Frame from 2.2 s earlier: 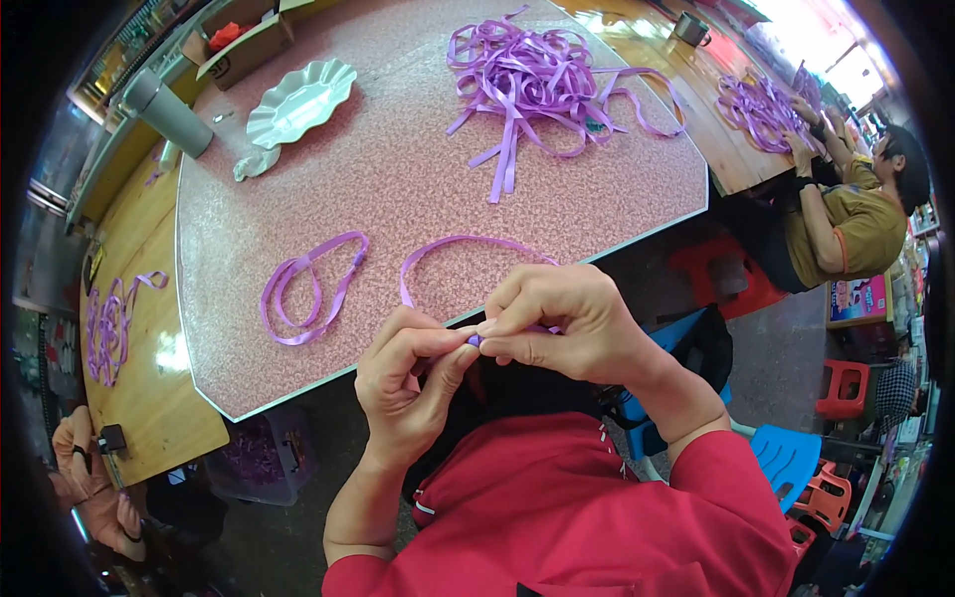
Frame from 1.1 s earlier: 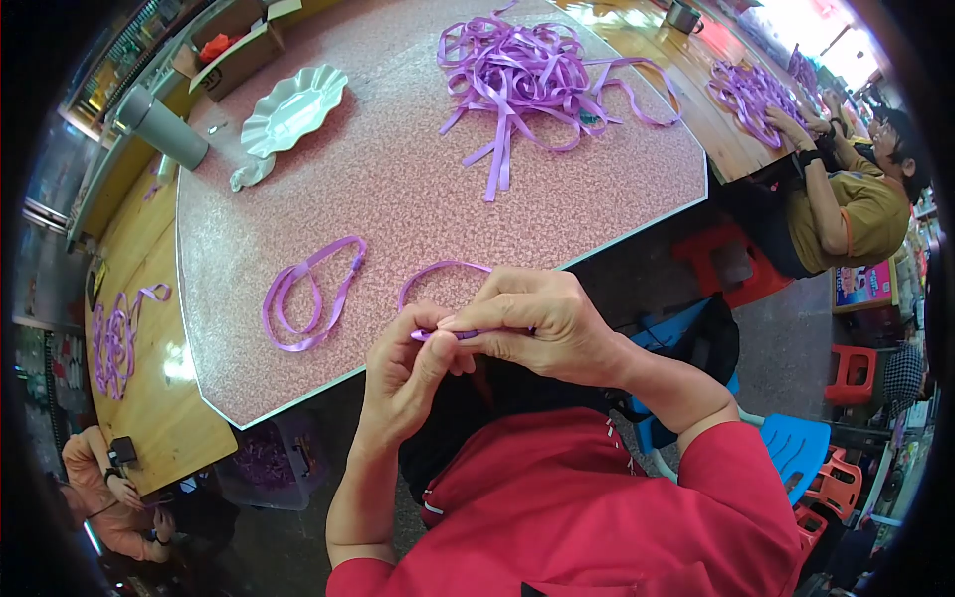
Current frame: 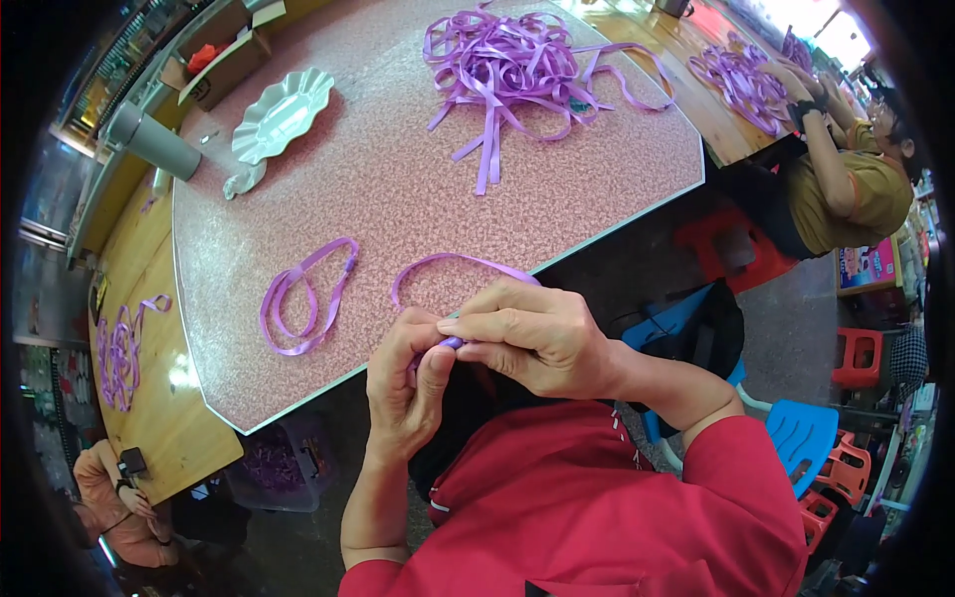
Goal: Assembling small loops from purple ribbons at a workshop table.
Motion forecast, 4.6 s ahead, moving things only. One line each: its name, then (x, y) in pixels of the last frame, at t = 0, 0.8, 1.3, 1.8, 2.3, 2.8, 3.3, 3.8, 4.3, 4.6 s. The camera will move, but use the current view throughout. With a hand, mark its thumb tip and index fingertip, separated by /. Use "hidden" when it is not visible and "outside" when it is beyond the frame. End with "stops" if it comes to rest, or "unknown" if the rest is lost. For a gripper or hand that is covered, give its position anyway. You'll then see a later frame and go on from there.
purple ribbon loop: (452, 257) (457, 255) (455, 259) (445, 259) (453, 259) (455, 267) (437, 276) (268, 292) (220, 313) (220, 313)
purple ribbon strip: hidden hidden hidden hidden hidden hidden hidden hidden (469, 95) (447, 177)
left hand: (455, 352)/(451, 340) (449, 374)/(446, 356) (439, 367)/(458, 348) (453, 355)/(448, 335) (460, 360)/(445, 342) (452, 364)/(446, 352) (433, 347)/(454, 343) (198, 290)/(189, 275) (353, 243)/(324, 187) (425, 209)/(422, 178)
right hand: (466, 357)/(450, 328) (465, 379)/(458, 357) (468, 371)/(456, 357) (467, 353)/(459, 332) (469, 362)/(463, 343) (469, 368)/(460, 355) (465, 353)/(446, 334) (539, 144)/(531, 127) (483, 102)/(483, 98) (460, 186)/(458, 180)

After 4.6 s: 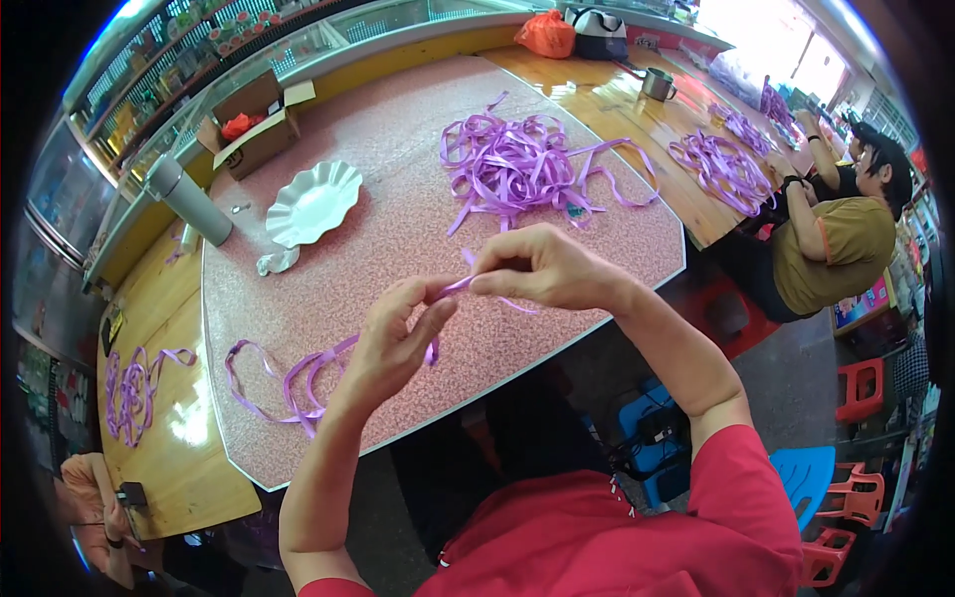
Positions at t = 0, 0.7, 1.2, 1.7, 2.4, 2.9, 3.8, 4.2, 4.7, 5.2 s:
purple ribbon strip: (470, 282) (461, 231) (421, 276) (418, 239) (410, 249) (430, 274) (471, 288) (477, 299) (533, 281) (531, 299)
left hand: (452, 308)/(449, 281) (344, 304)/(359, 312) (383, 283)/(395, 290) (343, 227)/(331, 227) (380, 265)/(374, 245) (390, 286)/(391, 267) (399, 337)/(392, 331) (382, 348)/(380, 340) (430, 346)/(431, 341) (422, 338)/(417, 331)
right hand: (481, 291)/(479, 285) (592, 170)/(593, 167) (394, 292)/(377, 275) (395, 243)/(395, 235) (390, 256)/(385, 244) (404, 280)/(403, 270) (435, 313)/(437, 306) (437, 316)/(437, 312) (436, 321)/(444, 332) (430, 312)/(423, 325)

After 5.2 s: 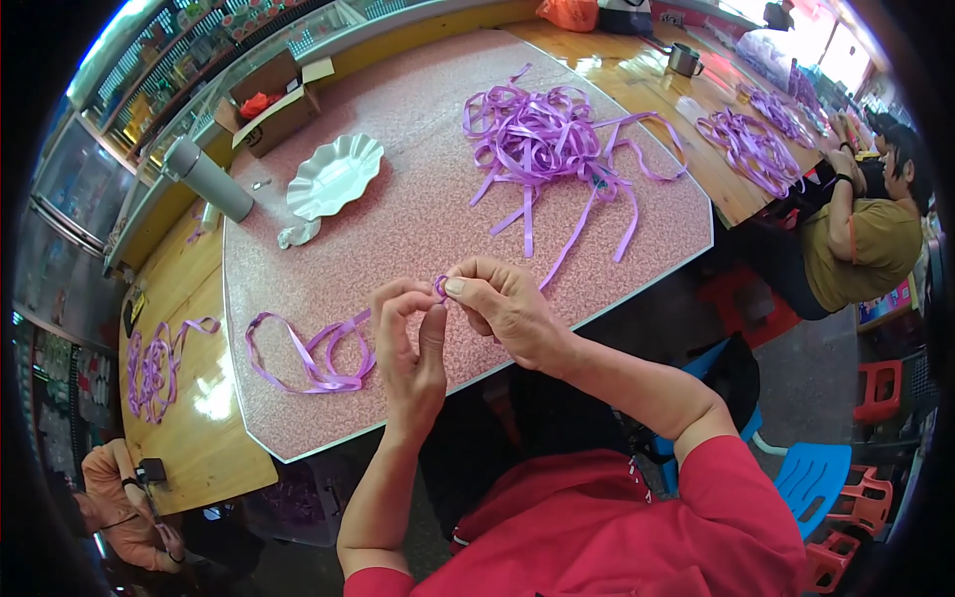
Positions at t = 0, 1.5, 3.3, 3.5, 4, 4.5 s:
purple ribbon strip: (554, 272) (547, 261) (509, 289) (512, 291) (511, 298) (521, 305)
left hand: (441, 310)/(436, 302) (435, 299)/(441, 293) (462, 307)/(464, 301) (462, 307)/(464, 301) (465, 314)/(468, 305) (477, 332)/(474, 313)
right hand: (450, 283)/(443, 296) (450, 293)/(453, 291) (480, 303)/(477, 294) (481, 306)/(474, 295) (484, 315)/(481, 303) (488, 326)/(492, 312)

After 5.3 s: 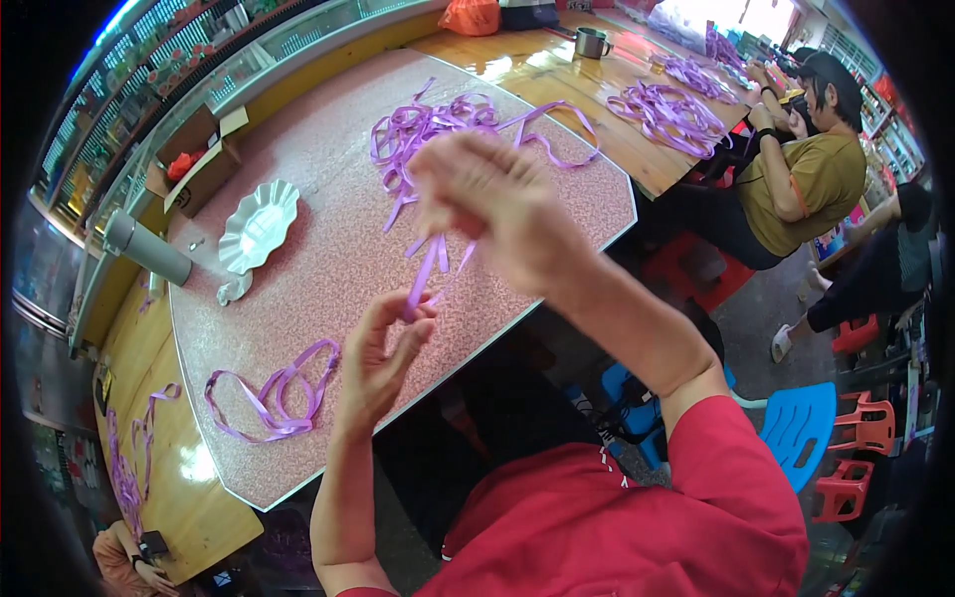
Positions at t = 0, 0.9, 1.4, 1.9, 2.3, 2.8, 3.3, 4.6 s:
purple ribbon strip: (428, 266) (443, 287) (413, 326) (425, 329) (450, 315) (446, 309) (443, 290) (445, 288)
left hand: (430, 329)/(424, 300) (371, 372)/(374, 367) (344, 369)/(347, 369) (331, 374)/(334, 379) (350, 369)/(356, 375) (340, 369)/(353, 378) (344, 371)/(347, 359) (354, 375)/(346, 368)
right hand: (433, 164)/(409, 180) (486, 204)/(480, 181) (421, 329)/(424, 333) (439, 329)/(437, 312) (360, 380)/(349, 361) (365, 380)/(360, 367) (367, 366)/(365, 359) (376, 368)/(372, 356)

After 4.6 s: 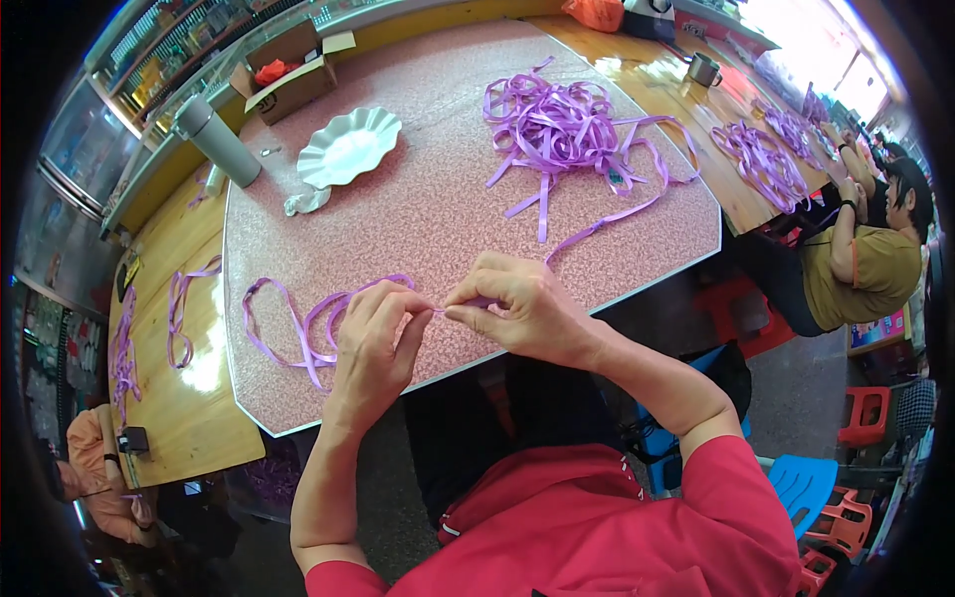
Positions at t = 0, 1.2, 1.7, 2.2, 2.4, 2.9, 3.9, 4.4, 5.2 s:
purple ribbon strip: (551, 255) (569, 281) (572, 282) (575, 270) (571, 273) (570, 278) (576, 270) (577, 268) (586, 254)
left hand: (428, 317)/(422, 307) (448, 324)/(449, 311) (421, 294)/(431, 292) (435, 305)/(440, 290) (433, 298)/(432, 283) (433, 286)/(425, 277) (455, 293)/(445, 281) (455, 292)/(451, 271) (461, 293)/(456, 286)
right hand: (458, 315)/(457, 303) (448, 295)/(450, 310) (455, 303)/(448, 286) (461, 311)/(453, 296) (453, 300)/(449, 287) (450, 285)/(449, 277) (466, 276)/(458, 287) (475, 270)/(464, 284) (482, 287)/(477, 281)

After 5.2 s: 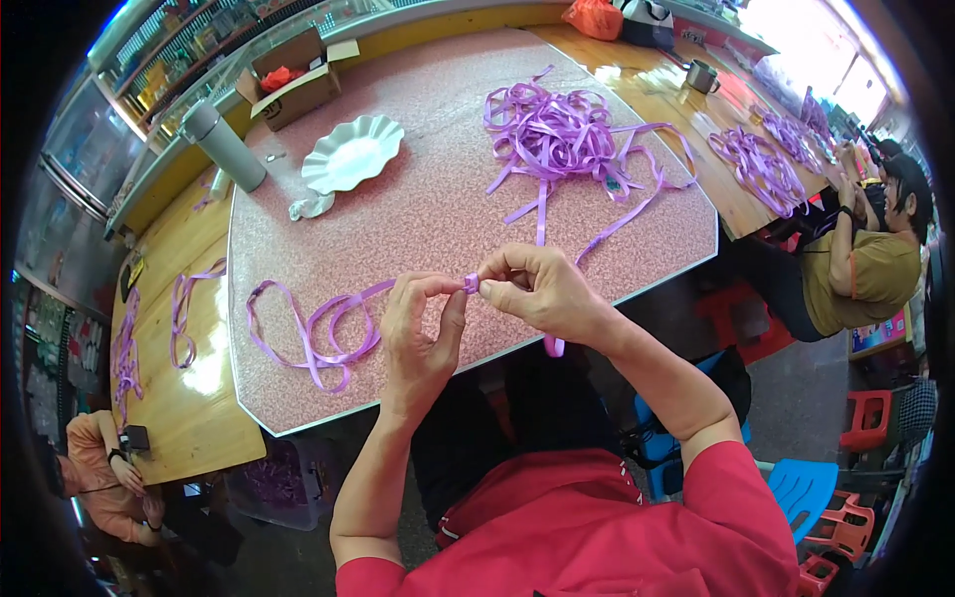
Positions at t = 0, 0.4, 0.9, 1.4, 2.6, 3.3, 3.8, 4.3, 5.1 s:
purple ribbon strip: (582, 258) (583, 254) (583, 252) (583, 250) (581, 255) (586, 269) (544, 279) (530, 322) (432, 266)
left hand: (460, 296)/(455, 289) (465, 298)/(457, 290) (470, 299)/(463, 291) (474, 298)/(467, 291) (479, 304)/(469, 286) (416, 340)/(418, 352) (383, 302)/(362, 259) (519, 327)/(521, 305) (199, 297)/(210, 320)
right hand: (481, 290)/(476, 284) (481, 285)/(477, 282) (483, 287)/(480, 284) (488, 286)/(482, 287) (487, 297)/(488, 299) (450, 319)/(457, 316) (596, 253)/(595, 238) (536, 321)/(530, 322) (597, 252)/(595, 252)

